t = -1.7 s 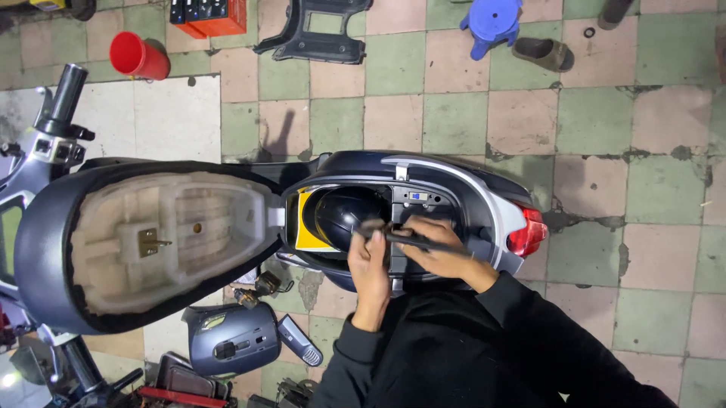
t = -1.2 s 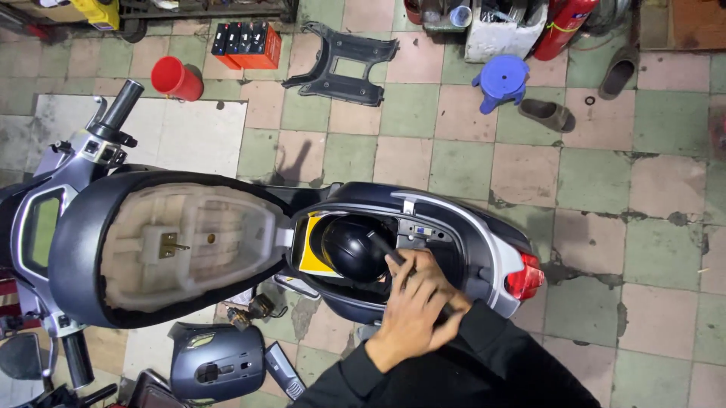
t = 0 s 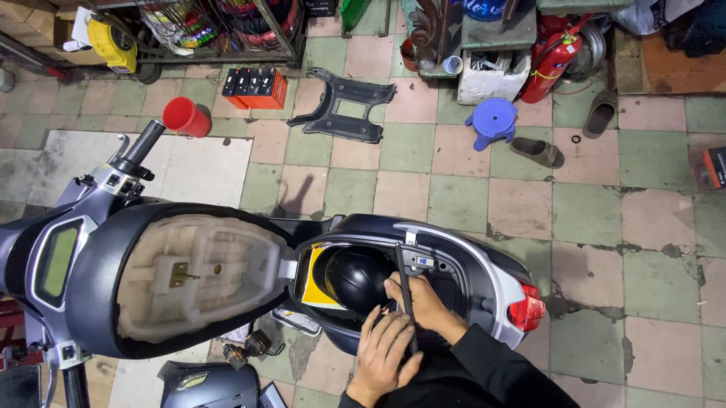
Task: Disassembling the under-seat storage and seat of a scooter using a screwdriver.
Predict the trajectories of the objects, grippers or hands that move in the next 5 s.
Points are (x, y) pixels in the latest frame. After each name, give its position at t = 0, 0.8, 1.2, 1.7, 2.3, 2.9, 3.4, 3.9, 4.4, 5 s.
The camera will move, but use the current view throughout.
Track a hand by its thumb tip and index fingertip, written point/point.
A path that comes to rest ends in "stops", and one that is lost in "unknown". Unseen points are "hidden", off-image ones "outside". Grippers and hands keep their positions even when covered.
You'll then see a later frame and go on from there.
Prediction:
black T-handle socket wrench: (406, 297) (409, 298) (420, 303) (445, 306) (506, 348) (513, 341) (503, 335) (501, 335) (476, 326) (434, 301)
left hand: (420, 353)/(412, 330) (357, 312)/(361, 298) (364, 254)/(374, 250) (389, 243)/(396, 246) (443, 312)/(444, 311) (446, 315)/(446, 313) (418, 307)/(420, 304) (418, 311)/(417, 306) (414, 307)/(425, 294) (409, 307)/(411, 303)
right hand: (386, 282)/(392, 298) (388, 291)/(385, 314) (417, 290)/(395, 293) (448, 296)/(429, 284) (543, 348)/(501, 325) (535, 329)/(495, 315) (522, 321)/(485, 311) (515, 320)/(480, 308) (493, 310)/(460, 304) (433, 277)/(409, 288)

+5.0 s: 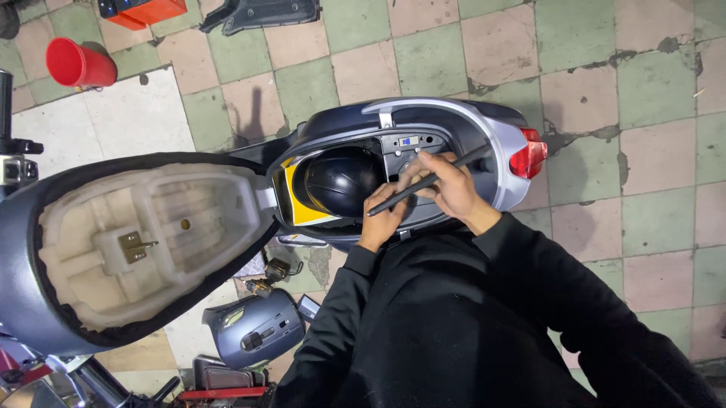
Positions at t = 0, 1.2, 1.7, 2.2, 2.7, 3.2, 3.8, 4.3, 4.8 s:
black T-handle socket wrench: (429, 181) (415, 217) (422, 216) (412, 217) (406, 228) (432, 202) (401, 222) (415, 285) (292, 382)
left hand: (403, 197)/(405, 191) (427, 215)/(417, 206) (427, 219)/(415, 200) (419, 212)/(406, 189) (466, 268)/(434, 224) (459, 197)/(446, 177) (382, 208)/(379, 198) (440, 187)/(433, 178) (341, 359)/(339, 381)
right hand: (420, 154)/(397, 177) (416, 214)/(416, 214) (414, 215)/(411, 209) (403, 214)/(403, 210) (403, 214)/(407, 208) (404, 227)/(423, 232) (401, 217)/(421, 225) (391, 258)/(396, 247) (364, 350)/(341, 335)

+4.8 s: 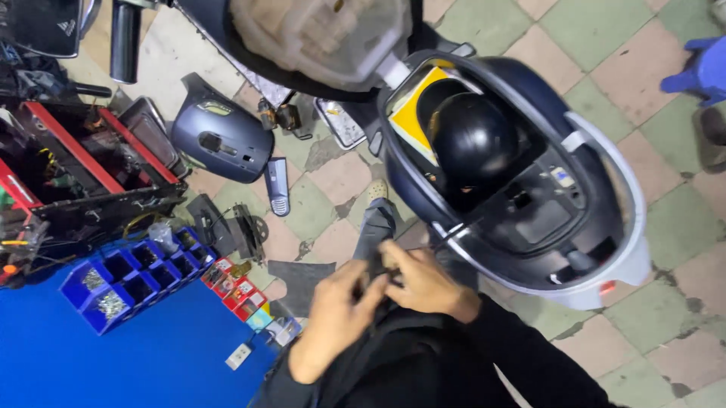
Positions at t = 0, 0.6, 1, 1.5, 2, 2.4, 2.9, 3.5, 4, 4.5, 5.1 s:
black T-handle socket wrench: (377, 272) (306, 180) (340, 136) (348, 132) (348, 132) (348, 132) (348, 132) hidden hidden hidden hidden
blue-handled screwdriver: hidden hidden (380, 135) (371, 161) (399, 280) (466, 265) (596, 269) (558, 200) (509, 120) (473, 73) (476, 63)
black helmet: (470, 136) (470, 136) (470, 136) (470, 136) (470, 136) (480, 134) (503, 155) (552, 190) stops
yellow and white book: (415, 116) (415, 116) (415, 116) (415, 116) (415, 116) (415, 116) (415, 116) (415, 116) (464, 140) (454, 135) (459, 159)
left hand: (385, 279)/(363, 292) (302, 195)/(304, 196) (345, 150)/(347, 150) (344, 187)/(347, 189) (367, 171)/(370, 176) (435, 93)/(434, 110) (446, 133)/(465, 135) (454, 142)/(450, 135) (455, 106)/(431, 106) (449, 87)/(437, 86) (431, 112)/(421, 108)
right hand: (384, 283)/(378, 253) (333, 201)/(340, 194) (379, 153)/(387, 145) (371, 177)/(377, 180) (395, 293)/(401, 287) (453, 297)/(456, 292) (581, 308)/(580, 300) (566, 229)/(575, 221) (512, 143)/(524, 134) (473, 83)/(481, 87) (476, 61)/(480, 67)

